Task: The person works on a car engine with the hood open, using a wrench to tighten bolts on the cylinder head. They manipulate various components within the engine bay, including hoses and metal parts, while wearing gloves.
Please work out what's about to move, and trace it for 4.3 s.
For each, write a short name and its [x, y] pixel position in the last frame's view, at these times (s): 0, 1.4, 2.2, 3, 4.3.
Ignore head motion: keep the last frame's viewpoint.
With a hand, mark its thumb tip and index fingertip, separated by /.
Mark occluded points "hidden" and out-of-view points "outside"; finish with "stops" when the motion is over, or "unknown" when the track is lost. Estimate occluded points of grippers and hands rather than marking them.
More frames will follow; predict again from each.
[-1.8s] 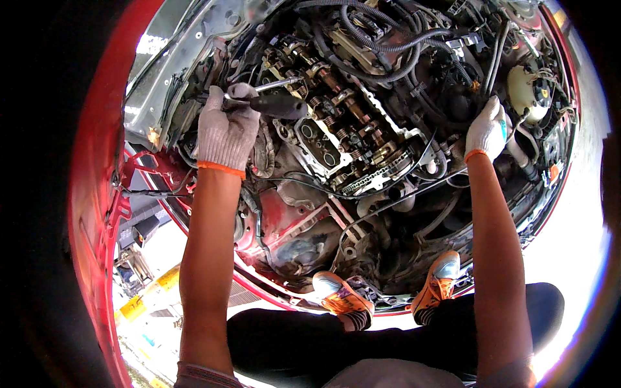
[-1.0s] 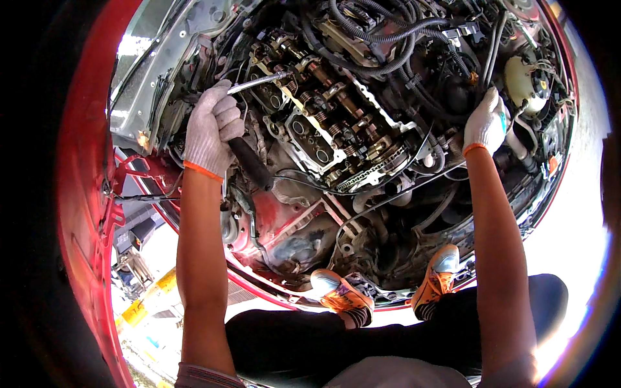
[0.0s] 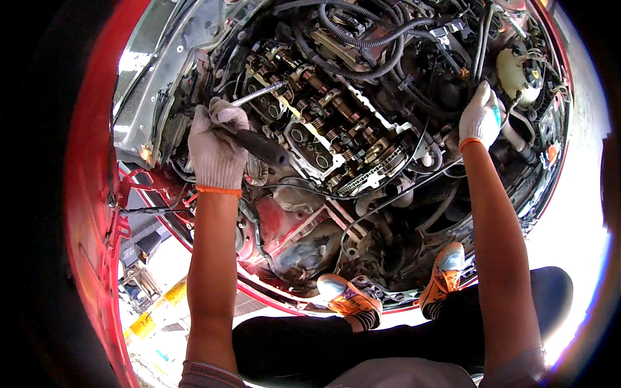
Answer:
black-handled ratchet wrench with extension: [236, 131] [237, 81] [244, 78] [240, 93] [299, 151]
left hand: [198, 103]/[210, 103] [217, 84]/[231, 75] [222, 81]/[232, 73] [225, 86]/[233, 73] [295, 97]/[297, 95]
right hand: [485, 82]/[480, 91] [235, 86]/[260, 66] [262, 72]/[260, 64] [246, 111]/[264, 93] [371, 255]/[359, 224]

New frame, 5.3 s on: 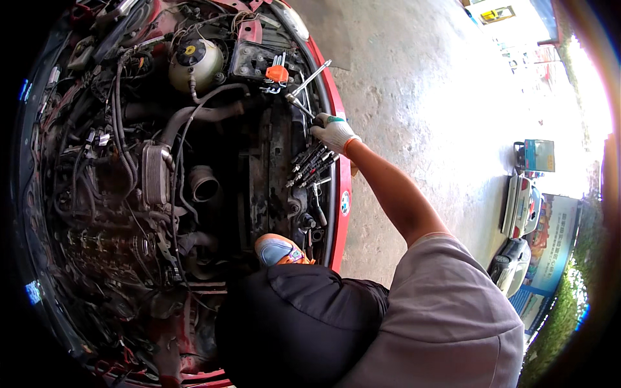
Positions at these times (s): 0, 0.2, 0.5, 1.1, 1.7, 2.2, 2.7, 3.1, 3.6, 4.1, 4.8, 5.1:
long silver hex key: [306, 91] [306, 91] [306, 91] [306, 91] [306, 91] [306, 91] [306, 91] [306, 91] hidden hidden [190, 171] [137, 228]
left hand: [171, 341]/[171, 338] [177, 344]/[177, 340] [177, 345]/[177, 340] [177, 347]/[179, 345] [173, 349]/[177, 350] [167, 342]/[170, 343] [170, 341]/[174, 342] [164, 334]/[168, 335] [128, 313]/[131, 312] [186, 350]/[184, 346] [209, 346]/[210, 342] [212, 355]/[213, 352]
right hand: [310, 130]/[315, 124] [302, 131]/[307, 126] [304, 132]/[312, 123] [306, 131]/[315, 116] [331, 206]/[335, 205] [329, 194]/[334, 192] [320, 191]/[325, 185] [334, 204]/[343, 198] [308, 112]/[316, 115] [329, 98]/[333, 106] [180, 189]/[171, 189] [126, 232]/[125, 225]

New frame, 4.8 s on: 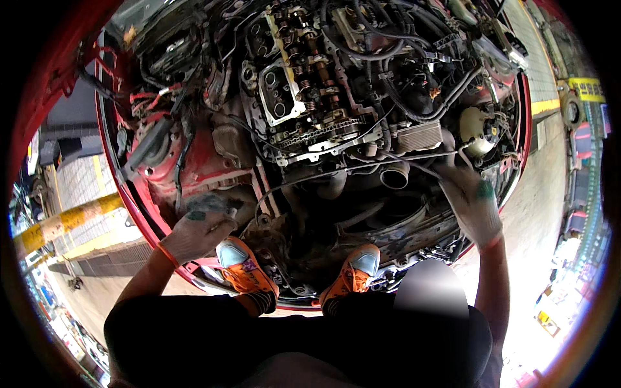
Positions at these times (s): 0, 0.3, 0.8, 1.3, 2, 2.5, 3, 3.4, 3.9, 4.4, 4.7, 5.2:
long silver hex key: [427, 170] [340, 113] [325, 109] [298, 122] [263, 140] [271, 126] [274, 126] [278, 130] [274, 133] [272, 129] [272, 132] [265, 131]
left hand: [226, 227]/[228, 224] [222, 237]/[222, 235] [218, 242]/[222, 239] [226, 239]/[229, 237] [250, 165]/[252, 156] [260, 135]/[261, 128] [259, 131]/[258, 130] [266, 135]/[258, 135] [260, 137]/[256, 131] [258, 138]/[255, 134] [258, 140]/[252, 134] [252, 137]/[247, 136]
right hand: [448, 186]/[441, 173] [371, 111]/[368, 106] [347, 101]/[351, 95] [324, 107]/[328, 104] [276, 142]/[272, 135] [382, 89]/[381, 79] [386, 98]/[388, 84] stops

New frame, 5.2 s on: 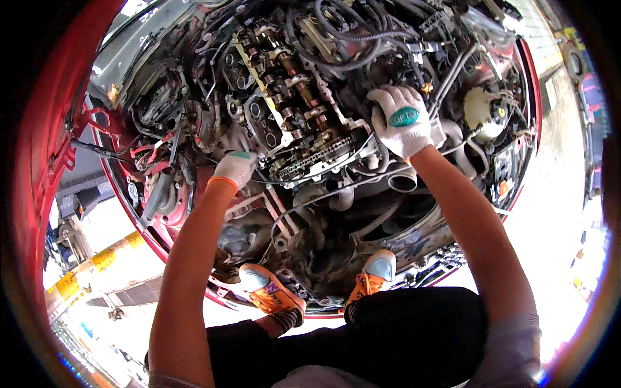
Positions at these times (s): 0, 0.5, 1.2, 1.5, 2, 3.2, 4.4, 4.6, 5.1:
long silver hex key: [264, 159] [271, 151] [285, 136] [294, 128] [308, 126] [311, 119] stops
left hand: [255, 164]/[251, 164] [259, 172]/[258, 170] [268, 115]/[274, 109] [284, 133]/[273, 126] [297, 111]/[289, 106] [313, 110]/[311, 102] [329, 110]/[325, 104] [322, 110]/[319, 104] [316, 113]/[313, 98]

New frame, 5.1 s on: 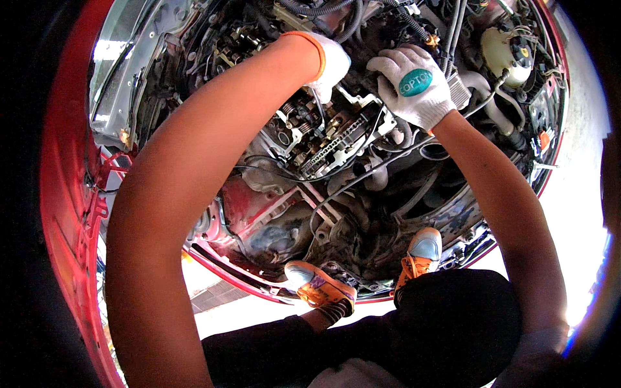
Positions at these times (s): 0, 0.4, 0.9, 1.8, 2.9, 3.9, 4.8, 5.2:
left hand: [320, 99]/[313, 84] [317, 85]/[311, 77] [288, 34]/[303, 65] [333, 45]/[342, 73] [296, 30]/[304, 56] [322, 27]/[330, 59] [303, 25]/[314, 55] [388, 55]/[371, 82]

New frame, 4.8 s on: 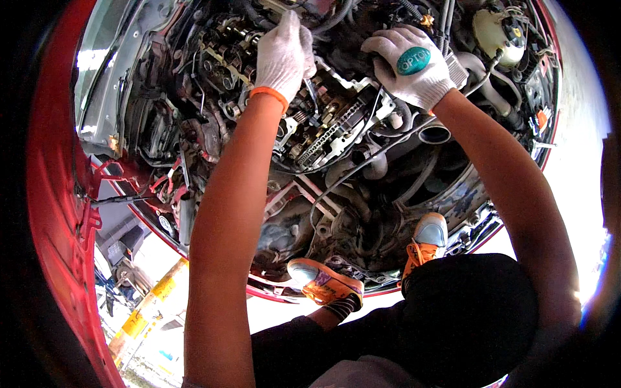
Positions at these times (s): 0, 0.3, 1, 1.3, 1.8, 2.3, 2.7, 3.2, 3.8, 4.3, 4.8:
left hand: [292, 11]/[305, 40] [382, 35]/[366, 65] [338, 37]/[343, 71] [368, 37]/[362, 51] [312, 26]/[323, 66] [304, 29]/[316, 66] [309, 27]/[323, 64] [323, 20]/[327, 56] [329, 22]/[336, 53] [344, 29]/[352, 64] [343, 27]/[350, 64]

